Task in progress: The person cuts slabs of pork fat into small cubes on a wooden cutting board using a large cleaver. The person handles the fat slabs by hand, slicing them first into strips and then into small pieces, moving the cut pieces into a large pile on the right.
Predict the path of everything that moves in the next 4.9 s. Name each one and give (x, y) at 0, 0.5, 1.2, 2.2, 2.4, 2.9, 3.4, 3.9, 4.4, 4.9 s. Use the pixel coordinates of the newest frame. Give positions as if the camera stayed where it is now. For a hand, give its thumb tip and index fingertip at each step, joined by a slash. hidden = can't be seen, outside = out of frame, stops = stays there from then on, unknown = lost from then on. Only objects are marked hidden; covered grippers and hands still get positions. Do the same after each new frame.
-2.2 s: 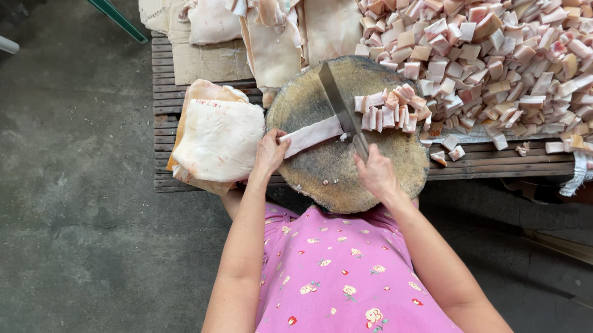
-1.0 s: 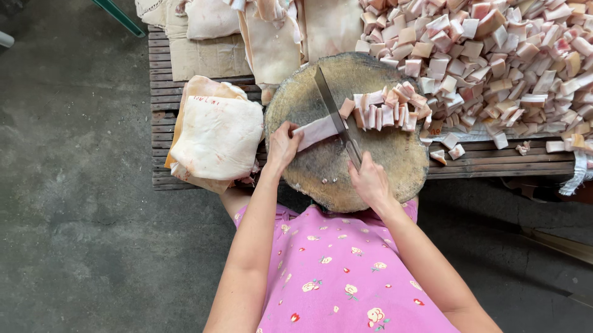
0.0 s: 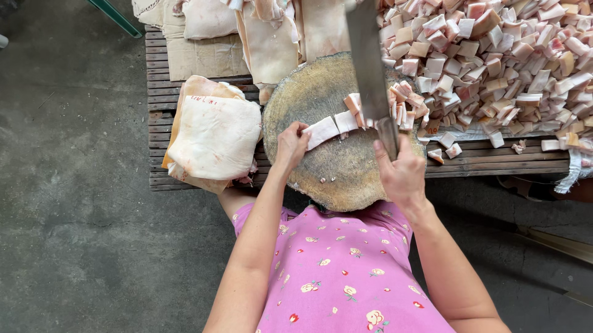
large metal cleaver: (372, 79) (343, 116) (338, 137) (322, 128) (336, 120) (446, 130) (480, 109) (508, 80) (423, 121) (403, 133)
small bunch of pork fat cubes: (394, 108) (394, 108) (394, 108) (394, 108) (394, 108) (426, 97) (498, 47) (458, 51) hidden hidden
left hand: (307, 133)/(306, 131) (307, 133)/(306, 130) (301, 128)/(300, 121) (317, 146)/(309, 133) (324, 143)/(319, 134) (392, 148)/(370, 109) (443, 96)/(467, 73) (424, 42)/(446, 47) (365, 148)/(377, 138) (355, 142)/(358, 129)
right hand: (377, 147)/(386, 148) (356, 165)/(366, 163) (356, 179)/(368, 176) (339, 169)/(351, 164) (352, 167)/(359, 166) (424, 178)/(433, 178) (451, 156)/(451, 165) (475, 138)/(480, 139) (420, 170)/(427, 168) (404, 182)/(415, 176)

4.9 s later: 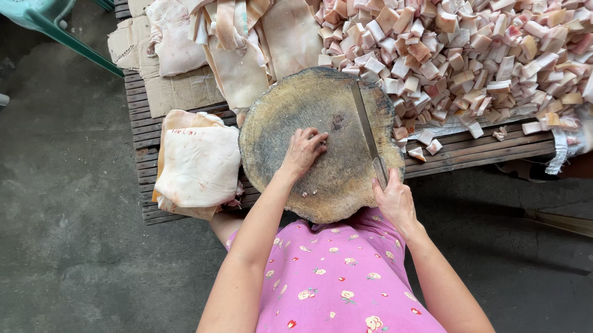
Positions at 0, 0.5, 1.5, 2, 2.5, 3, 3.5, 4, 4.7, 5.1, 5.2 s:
large metal cleaver: (367, 132) (371, 128) (377, 127) (368, 118) (364, 123) (368, 121) (373, 122) (379, 119) (373, 137) (385, 130) (383, 129)
square white pork fat slab: (198, 166) (198, 166) (198, 166) (205, 161) (192, 153) (298, 135) (302, 136) (308, 136) (316, 166) (329, 157) (322, 149)
left hand: (325, 147)/(326, 134) (322, 147)/(320, 142) (231, 129)/(232, 116) (190, 190)/(182, 196) (166, 147)/(169, 146) (347, 194)/(335, 156) (355, 174)/(356, 166) (282, 118)/(268, 112) (284, 178)/(279, 171) (298, 127)/(299, 124) (290, 125)/(290, 123)
right hand: (374, 180)/(386, 173) (374, 176)/(386, 170) (381, 180)/(392, 174) (373, 165)/(382, 166) (368, 172)/(382, 172) (370, 170)/(385, 169) (373, 170)/(388, 165) (379, 165)/(386, 167) (379, 181)/(393, 173) (386, 176)/(394, 180) (385, 176)/(393, 177)

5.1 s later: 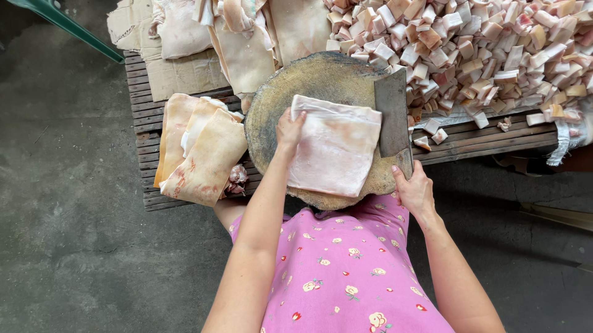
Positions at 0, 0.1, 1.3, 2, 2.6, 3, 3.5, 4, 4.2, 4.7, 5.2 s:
large metal cleaver: (393, 119) (391, 117) (333, 110) (329, 96) (349, 135) (343, 144) (342, 108) (347, 92) (322, 104) (316, 105) (297, 64)
square white pork fat slab: (334, 146) (326, 139) (307, 147) (304, 155) (305, 158) (306, 160) (304, 156) (308, 132) (298, 134) (298, 137) (307, 145)
long tapered pork fat strip: hidden hidden hidden hidden (333, 113) (333, 113) (347, 153) (339, 129) (335, 116) stops
left hand: (303, 114)/(303, 112) (294, 113)/(294, 111) (307, 115)/(294, 94) (300, 115)/(308, 106) (298, 139)/(307, 129) (297, 140)/(306, 129) (294, 122)/(299, 111) (278, 98)/(274, 76) (284, 105)/(279, 87) (292, 105)/(283, 85) (309, 104)/(305, 105)
right hand: (392, 166)/(399, 170) (392, 166)/(399, 167) (341, 150)/(355, 146) (346, 139)/(358, 140) (363, 181)/(375, 177) (353, 188)/(367, 181) (357, 152)/(368, 150) (358, 150)/(367, 147) (339, 145)/(349, 144) (330, 144)/(343, 140) (315, 110)/(328, 104)

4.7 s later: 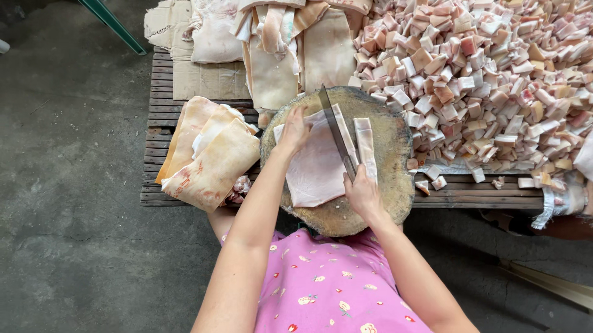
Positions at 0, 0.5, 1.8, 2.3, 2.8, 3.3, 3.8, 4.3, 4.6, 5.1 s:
large metal cleaver: (337, 132) (326, 92) (347, 145) (362, 153) (336, 132) (340, 111) (327, 91) (350, 153) (360, 117) (338, 143)
square white pork fat slab: (313, 159) (320, 168) (312, 180) (313, 152) (313, 156) (315, 152) (320, 160) (320, 157) (320, 166) (313, 176)
long pork fat strip: hidden hidden hidden (355, 123) (359, 137) stops
left hand: (311, 127)/(306, 107) (327, 130)/(323, 130) (307, 176)/(315, 166) (312, 109)/(312, 93) (295, 123)/(296, 110) (292, 111)/(290, 97) (323, 129)/(322, 123) (308, 125)/(315, 117) (303, 150)/(312, 140) (290, 180)/(302, 167)
right hand: (345, 172)/(358, 169) (334, 137)/(347, 133) (351, 189)/(364, 186) (369, 197)/(379, 197) (345, 175)/(355, 174) (342, 159)/(355, 152) (335, 136)/(353, 122) (361, 198)/(373, 193) (368, 181)/(377, 187) (350, 187)/(364, 183)

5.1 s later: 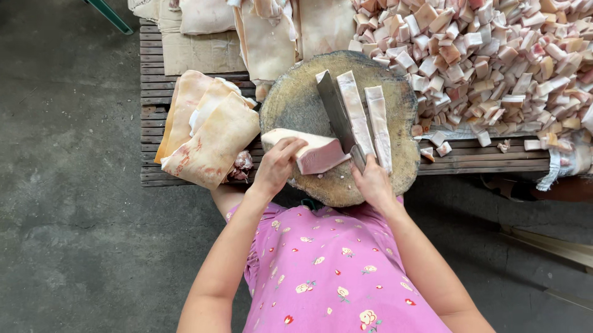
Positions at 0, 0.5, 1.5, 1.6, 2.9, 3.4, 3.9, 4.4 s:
large metal cleaver: (338, 118) (356, 116) (322, 111) (322, 109) (391, 97) (335, 116) (333, 97) (300, 93)
square white pork fat slab: (313, 153) (311, 154) (310, 134) (313, 136) (317, 151) (312, 155) (308, 117) (297, 118)
left hand: (290, 157)/(302, 144) (289, 154)/(299, 140) (292, 101)/(286, 83) (305, 104)/(297, 88) (300, 136)/(303, 127) (297, 146)/(300, 133) (265, 84)/(256, 60) (278, 93)/(274, 77)
right hand: (351, 164)/(365, 159) (366, 175)/(374, 167) (331, 151)/(341, 151) (330, 154)/(344, 149) (365, 179)/(375, 173) (348, 163)/(356, 166) (347, 149)/(356, 149) (314, 143)/(327, 138)

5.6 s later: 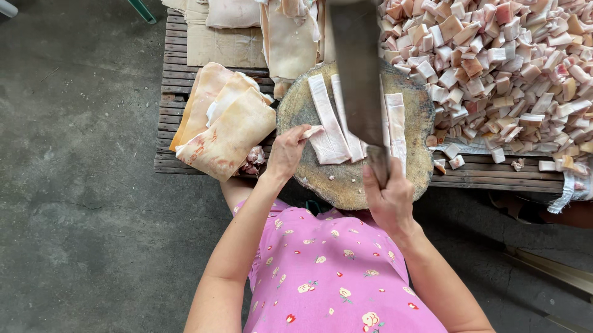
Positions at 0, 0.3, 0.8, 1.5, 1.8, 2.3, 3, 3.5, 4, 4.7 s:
large metal cleaver: (360, 83) (332, 141) (326, 108) (376, 150) (374, 147) (426, 148) (434, 148) (442, 128) (422, 111) (448, 81)
square white pork fat slab: (322, 144) (322, 151) (317, 155) (303, 128) stops
long tapered pork fat strip: (397, 132) (397, 132) (397, 132) (363, 147) (349, 149) (349, 149) (400, 130) (379, 121) (374, 122) (371, 123)
long pork fat strip: (384, 117) (384, 117) (384, 117) (355, 123) (343, 127) (335, 130) (331, 136) stops
long pork fat strip: (366, 112) (366, 112) (366, 112) (345, 119) (336, 123) (326, 126) (321, 124) stops
long pork fat strip: (345, 118) (345, 118) (345, 118) (332, 120) (328, 124) (318, 126) stops
long pork fat strip: (325, 113) (325, 113) (334, 147) (320, 118) (318, 121) (315, 123) (312, 120) stops
left hand: (306, 139)/(309, 127) (301, 155)/(311, 143) (295, 147)/(301, 134) (332, 133)/(336, 119) (333, 124)/(336, 118) (330, 138)/(329, 117) (410, 119)/(409, 119) (346, 123)/(344, 117) (345, 121)/(344, 116) (351, 122)/(350, 117)
right hand: (367, 174)/(375, 170) (344, 188)/(357, 184) (338, 154)/(346, 156) (374, 195)/(386, 192) (383, 199)/(390, 195) (418, 196)/(423, 198) (418, 195)/(424, 197) (436, 180)/(442, 177) (419, 154)/(427, 155) (433, 145)/(437, 150)

